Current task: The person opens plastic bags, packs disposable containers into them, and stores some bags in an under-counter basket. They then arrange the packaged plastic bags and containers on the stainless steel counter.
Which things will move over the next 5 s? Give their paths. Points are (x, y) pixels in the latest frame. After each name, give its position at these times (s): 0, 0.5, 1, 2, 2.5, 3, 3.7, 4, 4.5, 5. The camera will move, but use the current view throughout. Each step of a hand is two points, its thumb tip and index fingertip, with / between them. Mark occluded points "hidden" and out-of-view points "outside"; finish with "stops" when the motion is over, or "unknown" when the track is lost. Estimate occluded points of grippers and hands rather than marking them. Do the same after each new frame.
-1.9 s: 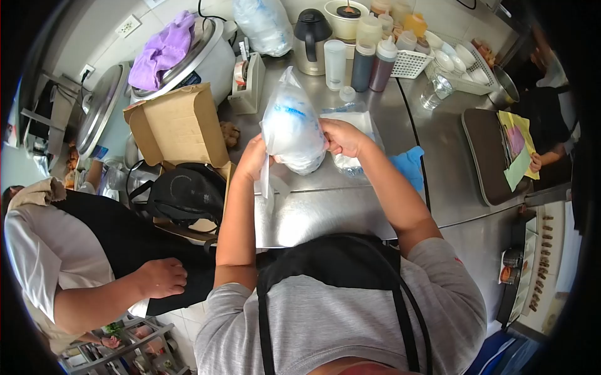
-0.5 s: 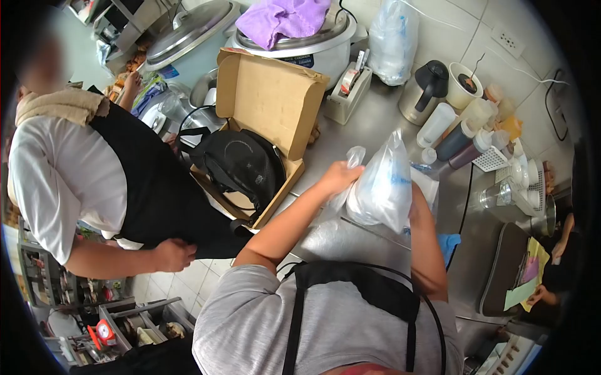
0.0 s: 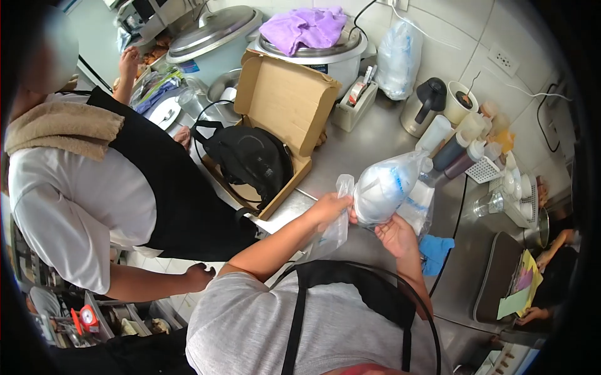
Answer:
plastic sleeve of disposable containers: (385, 187) (389, 182) (386, 177) (383, 178) (370, 185) (385, 177) stops
clear empty plastic bag: (333, 223) (340, 230) (345, 226) (346, 244) (342, 224) (349, 216) (336, 207) (332, 208) (342, 217) (366, 225)
left hand: (351, 196)/(356, 206) (355, 198)/(366, 207) (364, 204)/(370, 208) (370, 213)/(377, 221) (353, 195)/(364, 200) (364, 198)/(368, 194) (345, 192)/(348, 198) (340, 192)/(342, 199) (355, 200)/(358, 209) (370, 222)/(371, 216)
right hand: (395, 212)/(387, 210) (387, 214)/(379, 217) (387, 210)/(378, 216) (385, 207)/(380, 209) (396, 199)/(391, 201) (389, 195)/(389, 187) (435, 261)/(444, 253) (434, 258)/(441, 252) (389, 252)/(388, 237) (355, 242)/(354, 222)

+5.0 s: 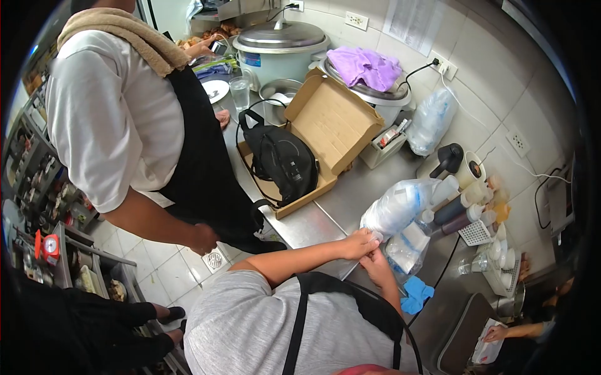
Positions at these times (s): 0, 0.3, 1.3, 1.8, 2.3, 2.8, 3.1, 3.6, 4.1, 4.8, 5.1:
clear empty plastic bag: (372, 246) (357, 264) (360, 254) (360, 255) (347, 251) (347, 261) (343, 260) (363, 271) (360, 273) (370, 247) (364, 248)
left hand: (377, 243)/(376, 241) (378, 248)/(379, 248) (359, 230)/(356, 228) (355, 231)/(352, 228) (350, 219)/(354, 201) (311, 146)/(294, 126) (359, 226)/(362, 194) (355, 279)/(361, 269) (357, 272)/(360, 268) (365, 233)/(366, 241) (361, 231)/(363, 240)
right hand: (360, 257)/(362, 241) (372, 253)/(371, 245) (388, 256)/(387, 253) (392, 255)/(391, 256) (390, 256)/(390, 260) (388, 259)/(387, 262) (379, 259)/(377, 260) (373, 259)/(371, 260) (372, 261)/(371, 262) (363, 269)/(368, 262) (369, 265)/(372, 259)

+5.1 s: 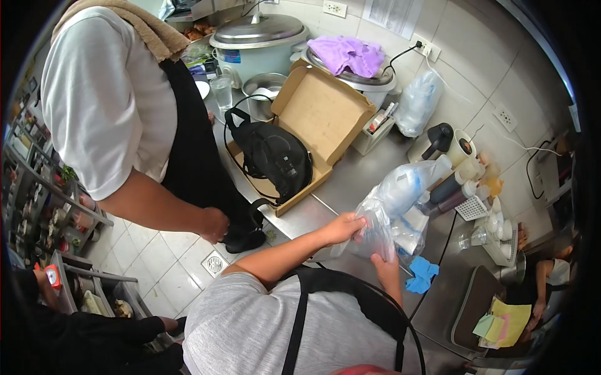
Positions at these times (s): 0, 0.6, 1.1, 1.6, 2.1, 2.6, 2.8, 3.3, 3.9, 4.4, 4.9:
clear empty plastic bag: (370, 236) (364, 239) (353, 236) (337, 229) (331, 229) (304, 220) (291, 216) (278, 217) (280, 233) (283, 261) hidden
left hand: (365, 220)/(368, 228) (358, 226)/(361, 232) (349, 222)/(349, 230) (331, 170)/(332, 146) (300, 41)/(290, 34) (297, 108)/(312, 90) (284, 149)/(302, 136) (264, 159)/(282, 149) (267, 196)/(285, 186) (266, 226)/(284, 218) (188, 157)/(201, 155)
right hand: (377, 252)/(378, 246) (384, 248)/(384, 243) (376, 243)/(374, 245) (373, 237)/(372, 238) (362, 241)/(360, 244) (336, 227)/(336, 230) (318, 218)/(320, 223) (300, 215)/(302, 219) (296, 234)/(299, 237) (295, 272)/(298, 277) (255, 234)/(261, 238)

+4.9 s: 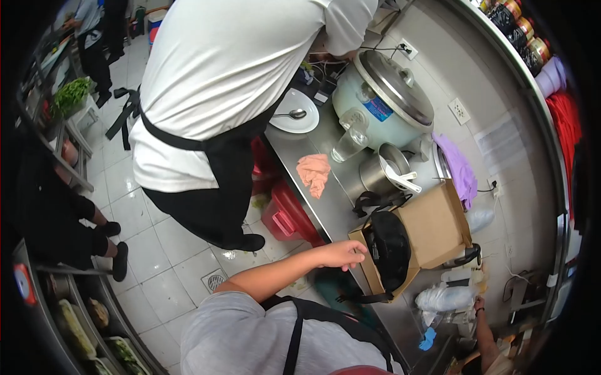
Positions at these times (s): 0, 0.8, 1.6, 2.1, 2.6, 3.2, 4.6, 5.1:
clear empty plastic bag: hidden hidden (312, 299) (312, 305) (315, 303) (319, 301) (323, 306) (316, 299)
left hand: (362, 258)/(365, 252) (349, 257)/(353, 254) (336, 218)/(341, 213) (320, 196)/(321, 192) (308, 188)/(309, 185) (311, 179)/(310, 175) (297, 185)/(299, 181) (275, 188)/(277, 183)
right hand: (379, 324)/(383, 327) (349, 315)/(354, 318) (319, 311)/(321, 314) (320, 314)/(320, 317) (317, 314)/(317, 317) (321, 312)/(322, 315) (326, 313)/(327, 316) (326, 309)/(327, 312)

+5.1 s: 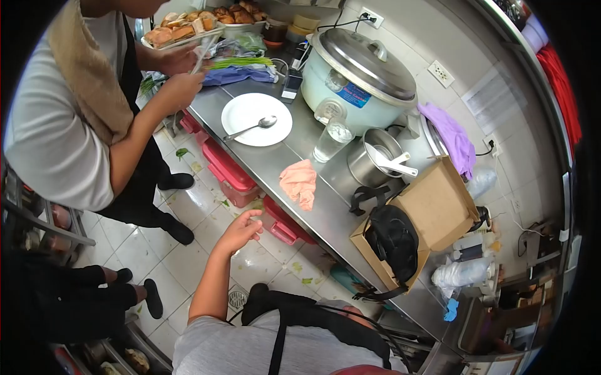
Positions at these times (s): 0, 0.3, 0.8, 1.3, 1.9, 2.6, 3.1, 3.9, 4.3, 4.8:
clear empty plastic bag: (332, 305) (332, 304) (340, 308) (368, 323) (400, 340) (435, 317) (445, 314) (448, 321) (446, 316) (452, 314)
left hand: (260, 221)/(261, 213) (260, 222)/(262, 213) (308, 246)/(308, 236) (353, 277)/(349, 264) (396, 339)/(394, 335) (434, 309)/(435, 306) (447, 303)/(446, 301) (451, 309)/(448, 311) (464, 303)/(460, 306) (470, 313)/(465, 314)
right hand: (344, 312)/(346, 314) (344, 314)/(345, 316) (342, 319)/(344, 320) (364, 328)/(365, 329) (407, 337)/(408, 337) (446, 313)/(447, 312) (451, 307)/(450, 307) (451, 320)/(458, 305) (444, 319)/(444, 312) (444, 315)/(442, 314)

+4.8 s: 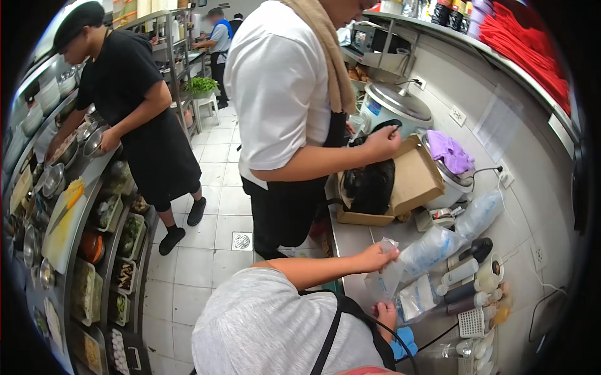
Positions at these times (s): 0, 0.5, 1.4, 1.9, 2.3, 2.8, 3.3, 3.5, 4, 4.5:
clear empty plastic bag: (383, 277) (324, 246) (319, 250) (342, 261) (340, 261) (262, 228) (209, 227) (213, 225) (244, 223) (238, 249)
left hand: (398, 252)/(394, 261) (312, 221)/(315, 229) (305, 224)/(310, 235) (331, 235)/(334, 246) (321, 209)/(349, 237) (262, 214)/(280, 223) (220, 210)/(232, 214) (222, 212)/(232, 215) (237, 214)/(236, 217) (234, 210)/(235, 214)
right hand: (380, 304)/(379, 302) (346, 271)/(342, 275) (348, 264)/(347, 266) (365, 278)/(361, 279) (359, 279)/(357, 274) (275, 240)/(271, 241) (231, 228)/(229, 231) (252, 226)/(248, 224) (282, 215)/(272, 219) (262, 238)/(250, 251)

